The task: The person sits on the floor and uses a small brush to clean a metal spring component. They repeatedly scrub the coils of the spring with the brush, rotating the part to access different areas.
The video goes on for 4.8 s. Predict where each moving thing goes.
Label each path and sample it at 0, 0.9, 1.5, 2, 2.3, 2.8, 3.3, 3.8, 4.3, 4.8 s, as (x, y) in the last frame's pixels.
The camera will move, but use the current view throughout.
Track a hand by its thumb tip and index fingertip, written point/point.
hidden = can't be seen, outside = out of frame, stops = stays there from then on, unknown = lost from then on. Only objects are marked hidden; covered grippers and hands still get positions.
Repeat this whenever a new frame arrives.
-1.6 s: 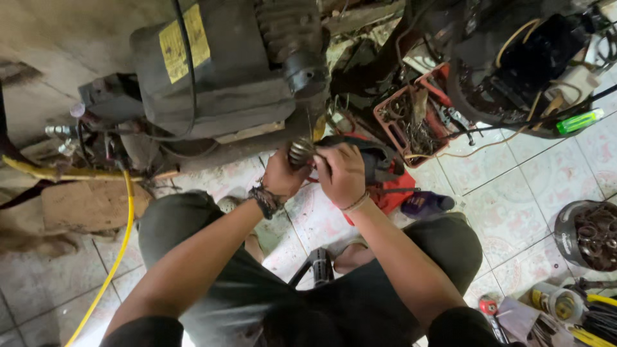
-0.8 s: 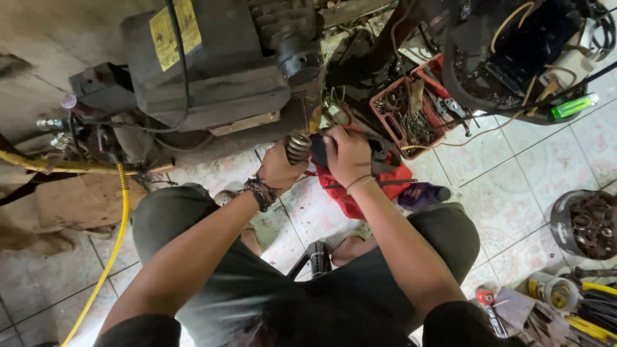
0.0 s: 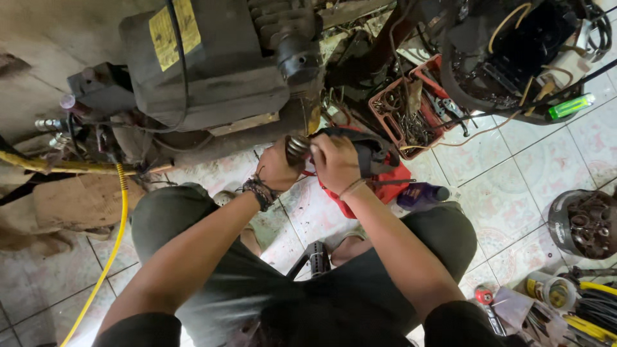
right hand: (310, 146)/(310, 145) (316, 142)/(316, 140) (319, 142)/(320, 140) (315, 148)/(318, 146) (318, 144)/(321, 145) (314, 143)/(316, 141) (324, 139)/(326, 138) (314, 144)/(316, 142) (329, 131)/(332, 131) (304, 147)/(304, 135)

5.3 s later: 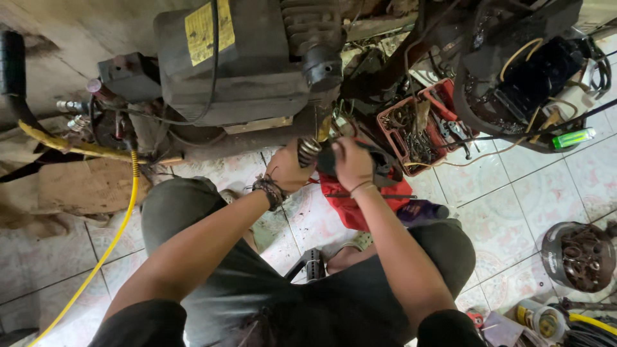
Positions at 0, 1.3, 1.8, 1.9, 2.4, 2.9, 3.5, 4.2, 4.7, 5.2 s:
metal coil spring: (308, 152) (297, 159) (272, 179) (281, 184) (286, 165) (281, 163) (265, 177) (262, 174) (269, 173) (254, 135)
left hand: (313, 149)/(307, 155) (316, 162)/(306, 170) (292, 172)/(282, 180) (295, 177)/(285, 182) (301, 168)/(281, 153) (292, 175)/(273, 156) (278, 188)/(266, 170) (271, 181)/(261, 170) (277, 181)/(263, 163) (267, 149)/(254, 123)
right hand: (330, 145)/(333, 141) (320, 152)/(309, 138) (315, 176)/(310, 165) (301, 188)/(290, 179) (293, 185)/(286, 177) (296, 175)/(286, 173) (289, 186)/(278, 180) (283, 176)/(281, 170) (281, 172)/(276, 163) (302, 161)/(298, 151)

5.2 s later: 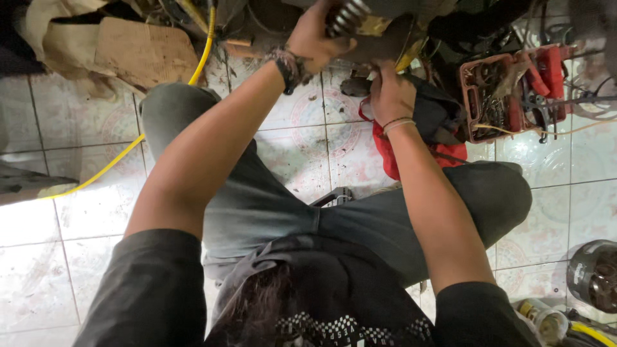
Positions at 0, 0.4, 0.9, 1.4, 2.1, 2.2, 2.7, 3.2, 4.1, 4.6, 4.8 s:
metal coil spring: (345, 20) (348, 57) (338, 60) (339, 64) (344, 69) (337, 64) (336, 59) (330, 58) (337, 68) (342, 72) (333, 64)
left hand: (353, 42)/(350, 5) (358, 74)/(350, 48) (344, 74)/(338, 48) (343, 79)/(338, 53) (351, 84)/(343, 61) (344, 79)/(335, 57) (346, 76)/(335, 53) (338, 74)/(331, 44) (341, 81)/(332, 61) (340, 85)/(335, 67) (345, 76)/(317, 41)
right hand: (378, 76)/(377, 63) (373, 78)/(372, 66) (351, 71)/(348, 60) (357, 75)/(355, 65) (368, 88)/(366, 71) (373, 86)/(372, 74) (372, 80)/(366, 62) (388, 96)/(373, 67) (374, 98)/(370, 85) (373, 87)/(366, 67) (386, 101)/(376, 85)

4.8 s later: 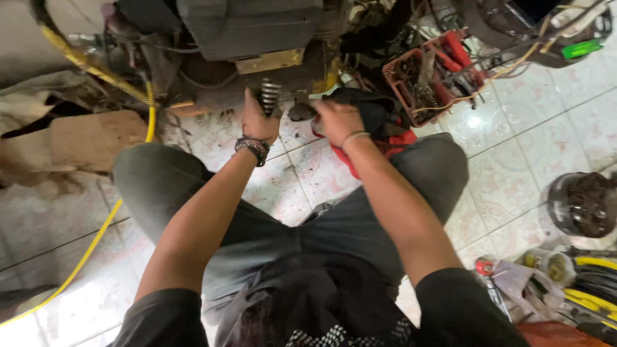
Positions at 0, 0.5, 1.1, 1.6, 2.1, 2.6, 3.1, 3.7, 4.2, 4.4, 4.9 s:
metal coil spring: (269, 98) (274, 102) (280, 104) (278, 103) (276, 100) (283, 103) (279, 102) (277, 96) (274, 91) (278, 98) (282, 104)
left hand: (282, 105)/(249, 85) (285, 111)/(270, 99) (291, 107)/(273, 93) (294, 105)/(276, 93) (293, 109)/(279, 95) (299, 108)/(289, 101) (296, 104)/(284, 100) (294, 103)/(281, 92) (284, 101)/(275, 86) (293, 106)/(279, 92) (290, 111)/(280, 99)
right hand: (325, 114)/(311, 105) (326, 105)/(311, 90) (308, 109)/(291, 96) (304, 108)/(283, 96) (305, 117)/(284, 102) (307, 114)/(287, 103) (309, 110)/(290, 93) (310, 112)/(293, 96) (327, 112)/(315, 101) (310, 108)/(291, 91) (306, 108)/(288, 94)

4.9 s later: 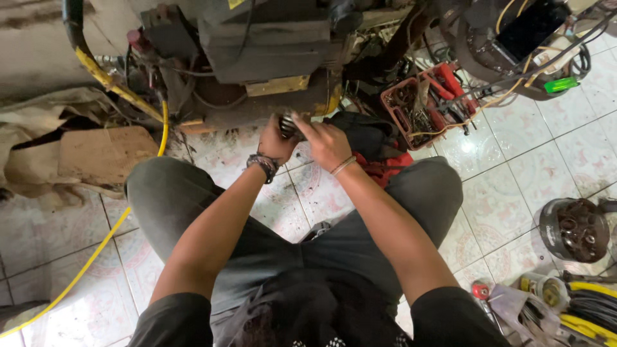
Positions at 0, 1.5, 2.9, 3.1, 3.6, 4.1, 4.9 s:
metal coil spring: (287, 126) (274, 120) (273, 123) (284, 129) (278, 124) (317, 109) (346, 101)
left hand: (295, 133)/(286, 122) (281, 128)/(272, 120) (289, 127)/(282, 118) (298, 134)/(294, 129) (293, 130)/(287, 127) (337, 116)/(334, 101) (357, 112)/(353, 103)
right hand: (310, 131)/(294, 118) (325, 137)/(310, 119) (324, 126)/(310, 107) (323, 128)/(304, 113) (329, 127)/(312, 111) (366, 118)/(352, 94) (393, 107)/(377, 82)

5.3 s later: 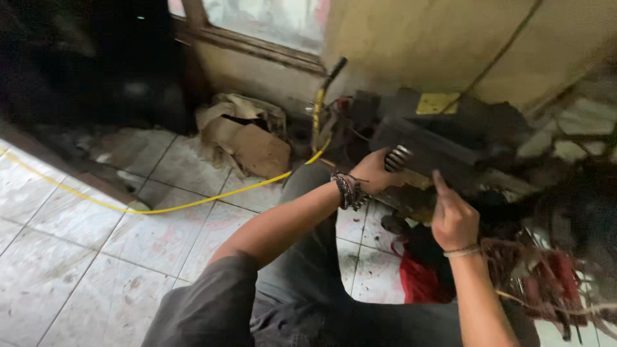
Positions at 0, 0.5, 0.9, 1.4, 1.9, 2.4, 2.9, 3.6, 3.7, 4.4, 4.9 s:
metal coil spring: (393, 162) (364, 161) (358, 164) (330, 164) (340, 170) (322, 164) (332, 180) (328, 178) (339, 175) (337, 176) (335, 178)
left hand: (405, 167)/(400, 165) (377, 180)/(376, 162) (368, 180)/(363, 165) (343, 174)/(337, 159) (357, 182)/(345, 169) (332, 178)/(326, 162) (344, 197)/(336, 183) (344, 179)/(336, 164) (348, 183)/(343, 168) (348, 187)/(340, 171) (346, 195)/(337, 179)
right hand: (445, 195)/(436, 170) (393, 179)/(381, 159) (377, 184)/(363, 166) (371, 179)/(359, 162) (358, 186)/(349, 168) (367, 187)/(356, 169) (349, 190)/(337, 174) (357, 187)/(346, 172) (357, 192)/(344, 177) (358, 191)/(345, 175) (371, 191)/(357, 170)

